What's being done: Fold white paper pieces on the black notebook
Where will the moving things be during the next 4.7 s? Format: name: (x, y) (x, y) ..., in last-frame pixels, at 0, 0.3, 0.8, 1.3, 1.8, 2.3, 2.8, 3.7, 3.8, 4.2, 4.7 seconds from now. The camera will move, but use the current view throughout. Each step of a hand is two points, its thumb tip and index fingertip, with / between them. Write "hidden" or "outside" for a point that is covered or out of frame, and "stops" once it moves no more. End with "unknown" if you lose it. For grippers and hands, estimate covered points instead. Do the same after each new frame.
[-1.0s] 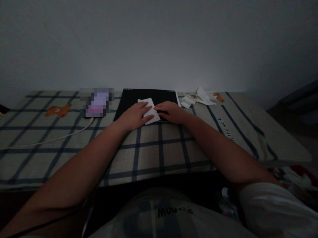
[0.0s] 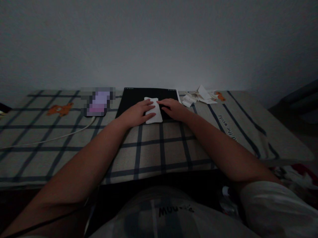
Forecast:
left hand: (156, 115)/(156, 108) (155, 113)/(156, 106) (152, 109)/(152, 104) (151, 108)/(149, 103) (151, 108)/(150, 104) (153, 110)/(152, 105) (152, 109)/(150, 103) (153, 112)/(151, 103) (153, 111)/(152, 103) (153, 111)/(152, 103) (149, 107)/(151, 103)
right hand: (162, 108)/(153, 104) (161, 109)/(153, 105) (159, 112)/(153, 109) (160, 111)/(154, 111) (159, 114)/(158, 117) (160, 111)/(156, 114) (163, 111)/(153, 99) (161, 109)/(153, 96) (159, 111)/(151, 100) (158, 112)/(152, 107) (158, 111)/(151, 109)

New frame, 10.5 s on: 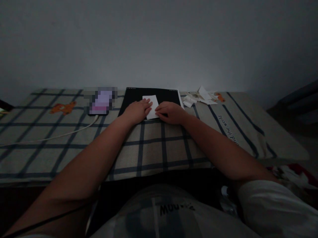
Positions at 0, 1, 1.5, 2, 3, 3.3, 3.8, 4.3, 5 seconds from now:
left hand: (150, 108)/(152, 103) (149, 108)/(150, 101) (146, 104)/(146, 99) (146, 105)/(146, 99) (149, 117)/(149, 101) (150, 116)/(149, 101) (146, 108)/(149, 101) (147, 105)/(147, 104) (147, 107)/(144, 101)
right hand: (157, 114)/(155, 116) (158, 112)/(152, 108) stops

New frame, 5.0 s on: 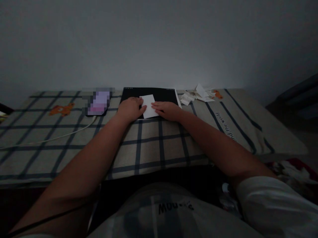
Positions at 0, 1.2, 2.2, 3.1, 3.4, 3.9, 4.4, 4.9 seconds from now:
left hand: (145, 106)/(142, 101) (149, 109)/(147, 99) (142, 106)/(143, 98) (142, 106)/(142, 99) (142, 101)/(141, 99) (142, 105)/(142, 98) (145, 113)/(142, 98) (141, 101)/(141, 100)

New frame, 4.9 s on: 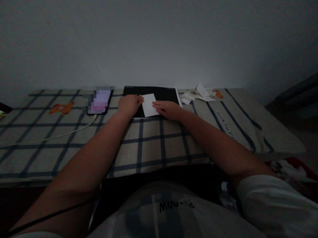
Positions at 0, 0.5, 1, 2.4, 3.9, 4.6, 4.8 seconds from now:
left hand: (142, 100)/(141, 99) (143, 101)/(142, 101) (147, 114)/(143, 97) (144, 102)/(142, 97) (141, 100)/(143, 97) (147, 112)/(145, 101) (148, 117)/(145, 100)

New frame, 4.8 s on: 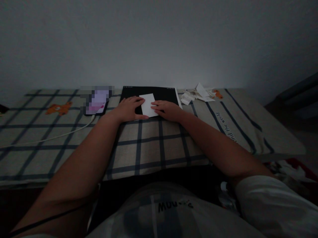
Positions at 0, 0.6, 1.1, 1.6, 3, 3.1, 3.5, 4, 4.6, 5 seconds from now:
white sheet of paper: (149, 106) (150, 106) (153, 107) (154, 107) (150, 106) (149, 108) (153, 104) (155, 100) (155, 104) (154, 103)
left hand: (147, 117)/(145, 100) (148, 114)/(149, 106) (151, 118)/(152, 111) (150, 112)/(151, 111) (140, 103)/(146, 97) (141, 104)/(150, 98) (142, 106)/(149, 102) (153, 116)/(155, 106) stops
right hand: (155, 111)/(148, 109) (159, 105)/(152, 103) (161, 109)/(156, 107) (161, 106)/(160, 108) (154, 116)/(152, 118) (154, 116)/(151, 118) (156, 116)/(149, 112) (154, 115)/(150, 114) (161, 114)/(156, 108) (161, 111)/(156, 108)

